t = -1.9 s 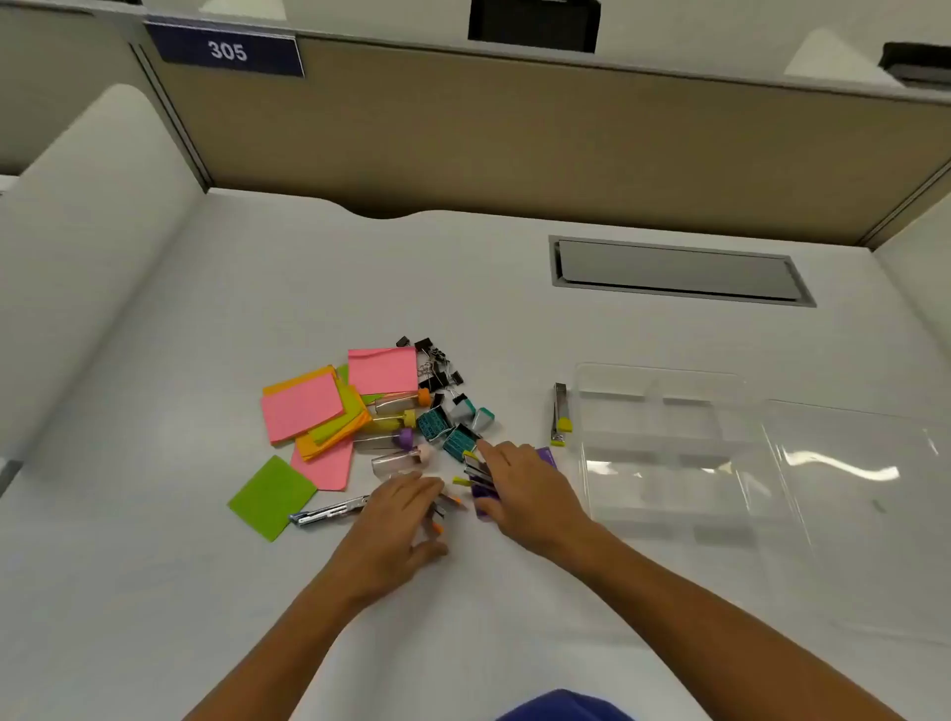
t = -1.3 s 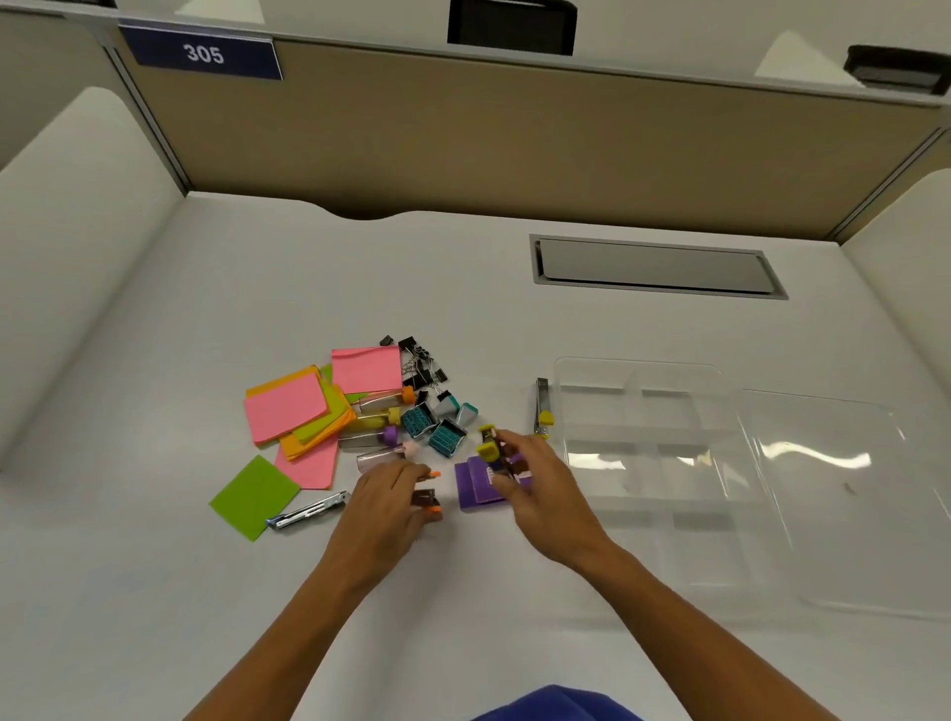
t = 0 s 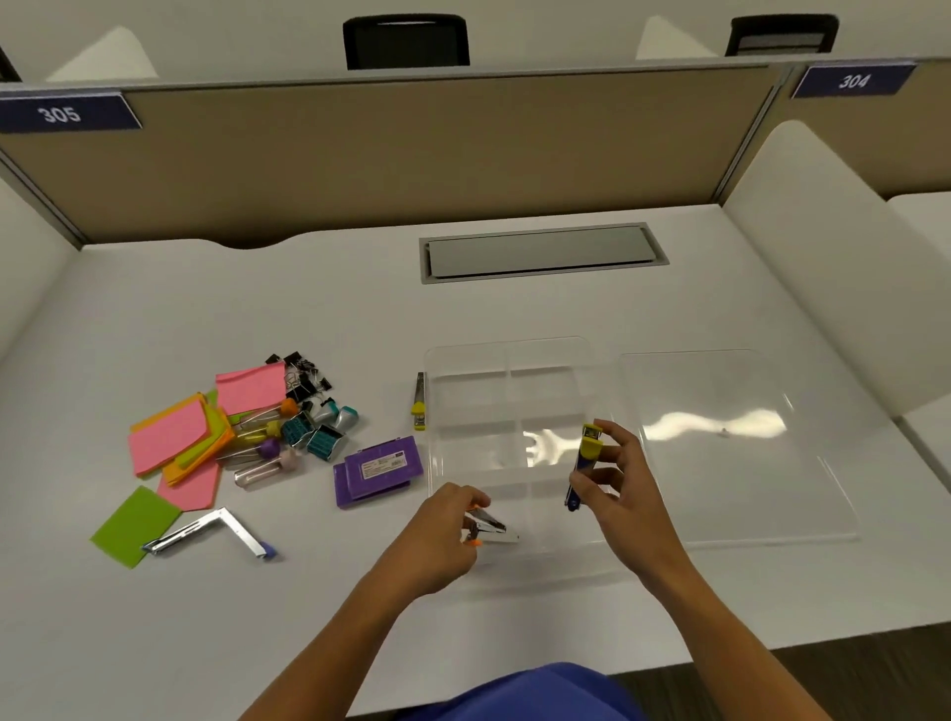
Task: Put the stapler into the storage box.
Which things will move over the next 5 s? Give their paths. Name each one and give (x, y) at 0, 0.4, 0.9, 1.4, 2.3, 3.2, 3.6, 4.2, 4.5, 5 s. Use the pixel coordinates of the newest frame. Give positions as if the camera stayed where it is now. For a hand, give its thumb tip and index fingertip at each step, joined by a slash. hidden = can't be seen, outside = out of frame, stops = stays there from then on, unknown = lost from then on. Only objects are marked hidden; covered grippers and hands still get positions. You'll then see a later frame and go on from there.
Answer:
blue stapler with yellow tip: (584, 465) (556, 467) (469, 498) (467, 503) (490, 512) stops
silver stapler with blue tip: (217, 523) (217, 523) (217, 523) (217, 523) (228, 522) (231, 503) (183, 493) (308, 448) (383, 448) (499, 489)
silver stapler with yellow tip: (419, 401) (419, 401) (419, 401) (419, 401) hidden (393, 378) (454, 365) (528, 442) (549, 442) (570, 479)
left hand: (476, 550)/(489, 500) (466, 541)/(476, 488) (399, 530)/(399, 501) (337, 545)/(331, 523) (271, 522)/(218, 533) (175, 531)/(191, 524) (135, 524)/(160, 491) (272, 465)/(281, 431) (338, 458)/(355, 428) (482, 499)/(484, 473)
right hand: (573, 474)/(591, 425) (545, 477)/(558, 426) (484, 507)/(472, 486) (480, 517)/(475, 501) (398, 426)/(415, 400) (392, 374)/(385, 374) (468, 346)/(457, 341) (540, 365)/(525, 415) (555, 360)/(542, 414) (555, 399)/(549, 442)

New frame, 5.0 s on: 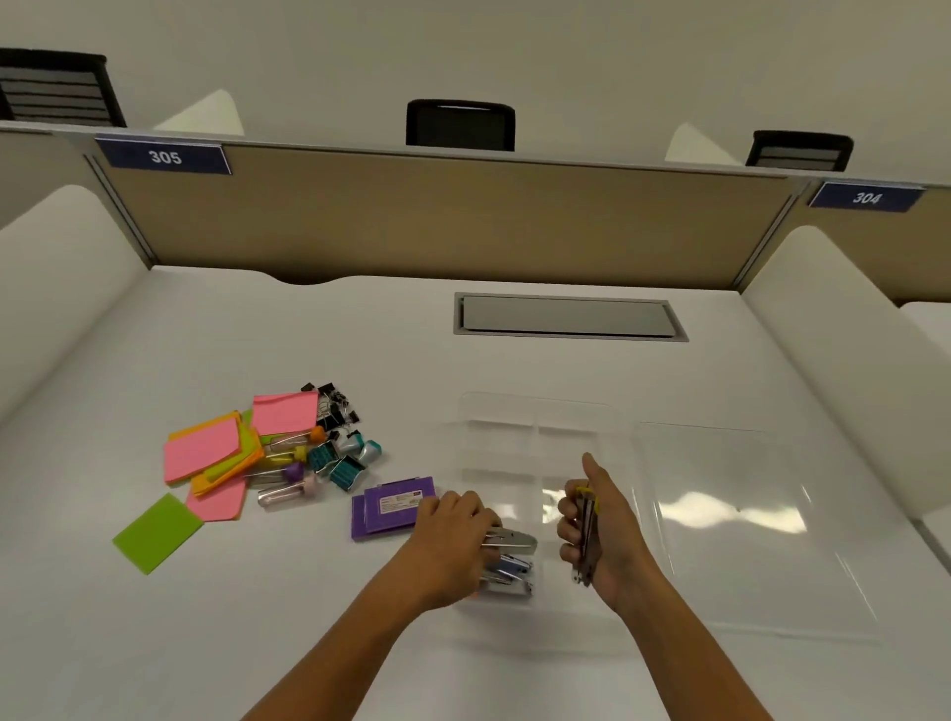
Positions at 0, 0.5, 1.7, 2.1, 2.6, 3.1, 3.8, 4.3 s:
silver stapler with blue tip: (508, 541) (510, 572) (500, 570) (496, 573) (488, 578) (490, 566) (491, 562) (499, 561)
silver stapler with yellow tip: (585, 535) (595, 557) (557, 547) (556, 545) (541, 540) (532, 538) (534, 539) (525, 533)
left hand: (494, 547)/(498, 522) (504, 586)/(500, 538) (487, 587)/(485, 539) (483, 572)/(485, 542) (478, 572)/(469, 530) (476, 586)/(467, 541) (483, 570)/(477, 551) (491, 585)/(484, 538)
right hand: (577, 455)/(568, 496) (587, 478)/(580, 516) (527, 519)/(532, 500) (527, 519)/(532, 496) (516, 523)/(528, 483) (508, 525)/(521, 486) (513, 527)/(525, 488) (502, 528)/(516, 485)

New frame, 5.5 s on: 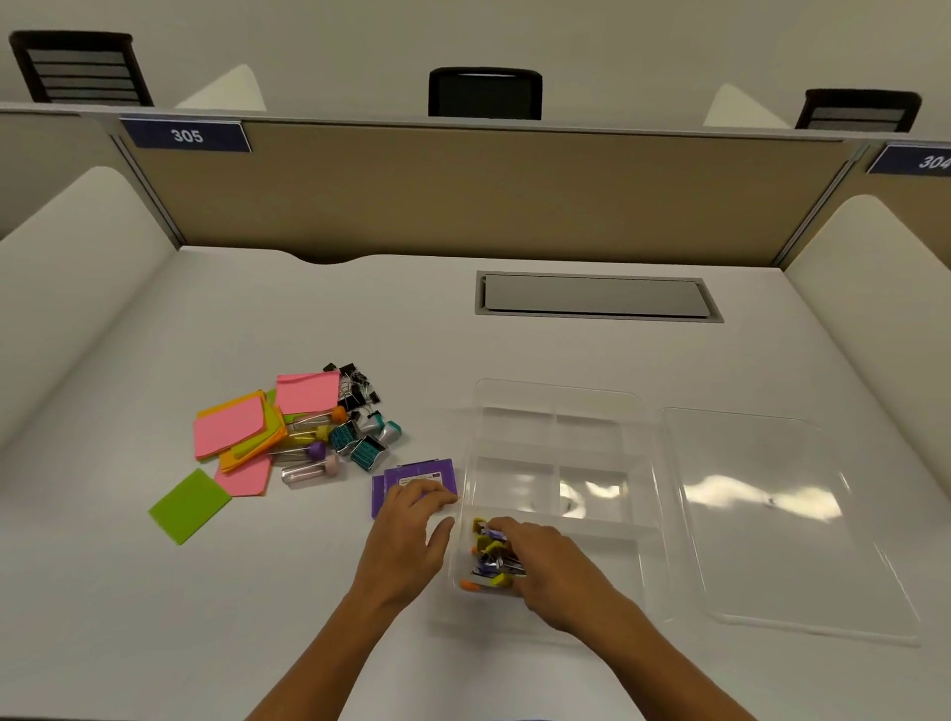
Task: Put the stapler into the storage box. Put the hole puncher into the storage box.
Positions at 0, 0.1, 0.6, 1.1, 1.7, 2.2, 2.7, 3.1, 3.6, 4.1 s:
silver stapler with yellow tip: (499, 555) (498, 555) hidden hidden (507, 531) stops
purple and grey flat box: (421, 476) (421, 476) (421, 476) (401, 487) (412, 442) (517, 428) (642, 463) (701, 511) (669, 554) (620, 568)
purple and grey flat box: (380, 495) (380, 495) (380, 495) (388, 503) (403, 500) (400, 472) (508, 465) (608, 550) (609, 578) (581, 567)
left hand: (454, 526)/(452, 495) (448, 527)/(446, 494) (401, 520)/(381, 475) (409, 523)/(385, 457) (407, 529)/(388, 470) (384, 500)/(382, 482) (485, 466)/(495, 443) (587, 534)/(598, 518) (599, 548)/(586, 536) (587, 508)/(582, 490)
right hand: (500, 583)/(487, 519) (498, 583)/(486, 521) (438, 512)/(448, 472) (415, 511)/(402, 445) (395, 468)/(409, 397) (515, 427)/(521, 388) (655, 451)/(654, 423) (718, 507)/(719, 464) (674, 556)/(684, 501) (631, 569)/(628, 520)

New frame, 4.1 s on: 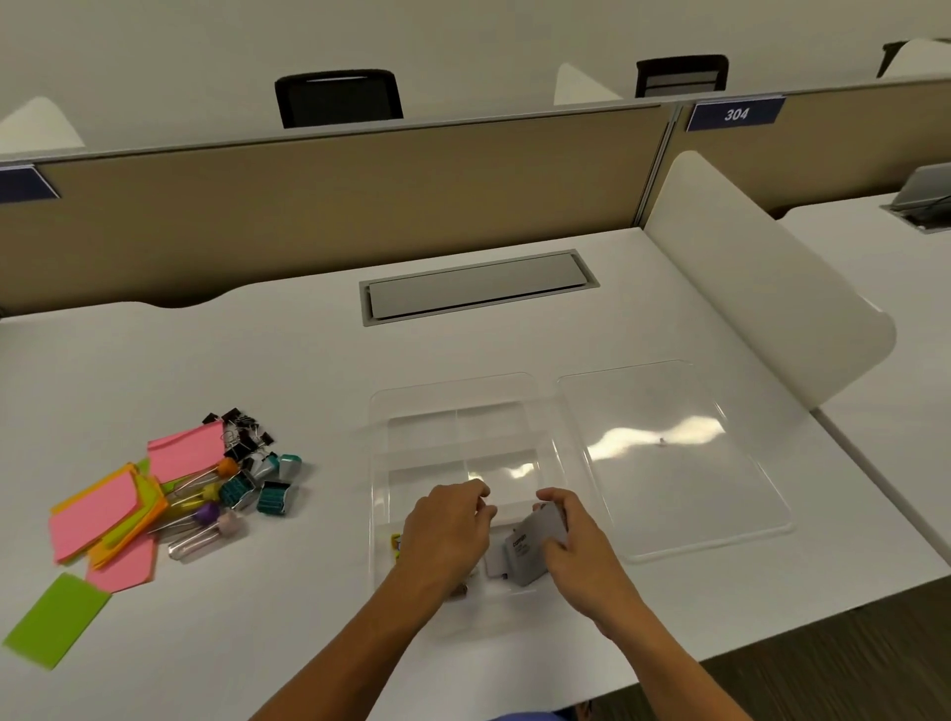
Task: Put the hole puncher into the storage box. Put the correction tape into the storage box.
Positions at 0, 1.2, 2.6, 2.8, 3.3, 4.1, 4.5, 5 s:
purple and grey flat box: (535, 544) (513, 551) stops
teal and grey stamp: (276, 489) (276, 489) (300, 509) (311, 472) (471, 416) (527, 429) (514, 441) (488, 465)
teal and grey stamp: (245, 483) (245, 483) (264, 469) (273, 461) (403, 434) (524, 484) (510, 485) (510, 485)
left hand: (494, 496)/(489, 479) (328, 513)/(320, 498) (256, 496)/(264, 471) (289, 476)/(274, 450) (413, 452)/(400, 416) (510, 487)/(511, 466) (455, 476)/(486, 478) (348, 506)/(382, 498)
right hand: (547, 541)/(533, 496) (347, 506)/(331, 471) (300, 523)/(297, 490) (297, 493)/(312, 455) (459, 440)/(467, 404) (524, 448)/(527, 411) (517, 455)/(515, 419) (489, 467)/(489, 435)

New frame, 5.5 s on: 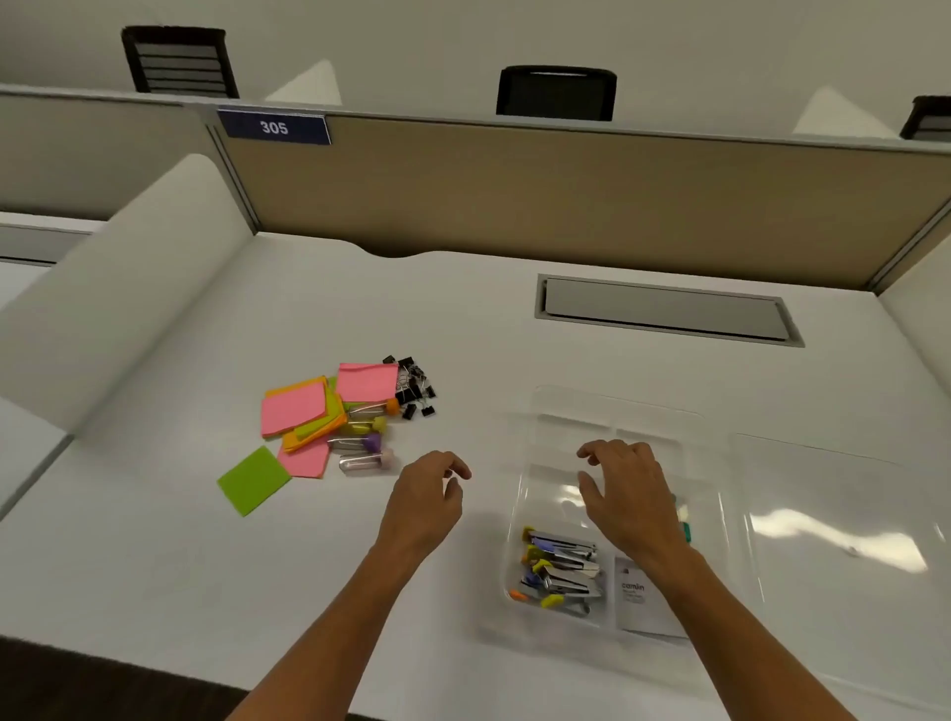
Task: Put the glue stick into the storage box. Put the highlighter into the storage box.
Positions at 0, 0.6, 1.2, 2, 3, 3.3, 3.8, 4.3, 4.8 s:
glue bottle with pale pink cap: (367, 462) (367, 462) (356, 467) (479, 444) (575, 479) (563, 474) (551, 488) hidden hidden
glue bottle with purple cap: (357, 443) (357, 443) (366, 442) (416, 432) (557, 503) (545, 511) stops
left hand: (451, 481)/(469, 477) (345, 461)/(361, 434) (358, 456)/(362, 444) (431, 439)/(420, 412) (560, 502)/(556, 490) (539, 490)/(553, 473) (472, 444)/(491, 434) (411, 448)/(415, 417) (361, 459)/(370, 425)
right hand: (583, 475)/(581, 454) (383, 481)/(378, 444) (371, 484)/(363, 456) (482, 455)/(477, 426) (573, 471)/(569, 436) (556, 481)/(565, 464) (552, 494)/(545, 484) (482, 427)/(478, 417) (390, 419)/(384, 393)

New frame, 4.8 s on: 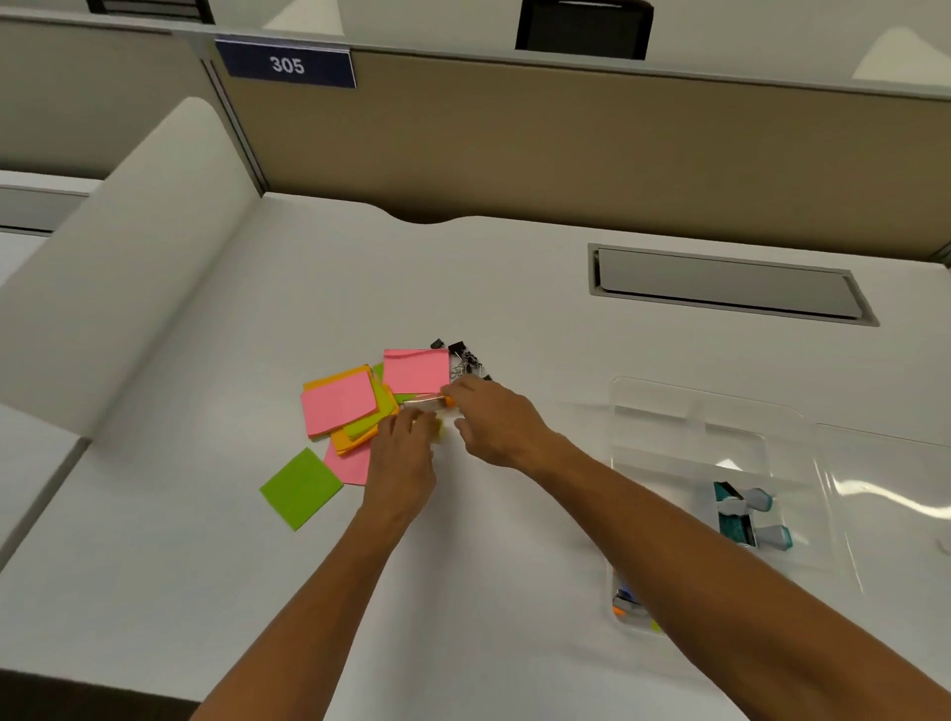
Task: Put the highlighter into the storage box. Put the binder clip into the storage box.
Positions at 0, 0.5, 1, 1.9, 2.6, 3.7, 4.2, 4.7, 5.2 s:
glue bottle with yellow cap: (435, 427) (432, 449) (430, 437) (648, 450) (653, 491) (636, 507) hidden hidden hidden
glue bottle with orange cap: (428, 403) (422, 414) (460, 428) (687, 407) (677, 443) (633, 468) (663, 487) stops
left hand: (422, 461)/(430, 423) (419, 462)/(432, 440) (439, 447)/(430, 415) (644, 452)/(639, 430) (637, 490)/(637, 461) (617, 492)/(627, 482) (529, 473)/(526, 449) (439, 460)/(433, 434) (443, 340)/(442, 322)
right hand: (458, 419)/(447, 389) (445, 428)/(435, 403) (446, 437)/(450, 419) (707, 401)/(701, 375) (692, 466)/(691, 438) (646, 470)/(633, 453) (556, 458)/(544, 433) (482, 446)/(482, 393) (450, 424)/(456, 366)

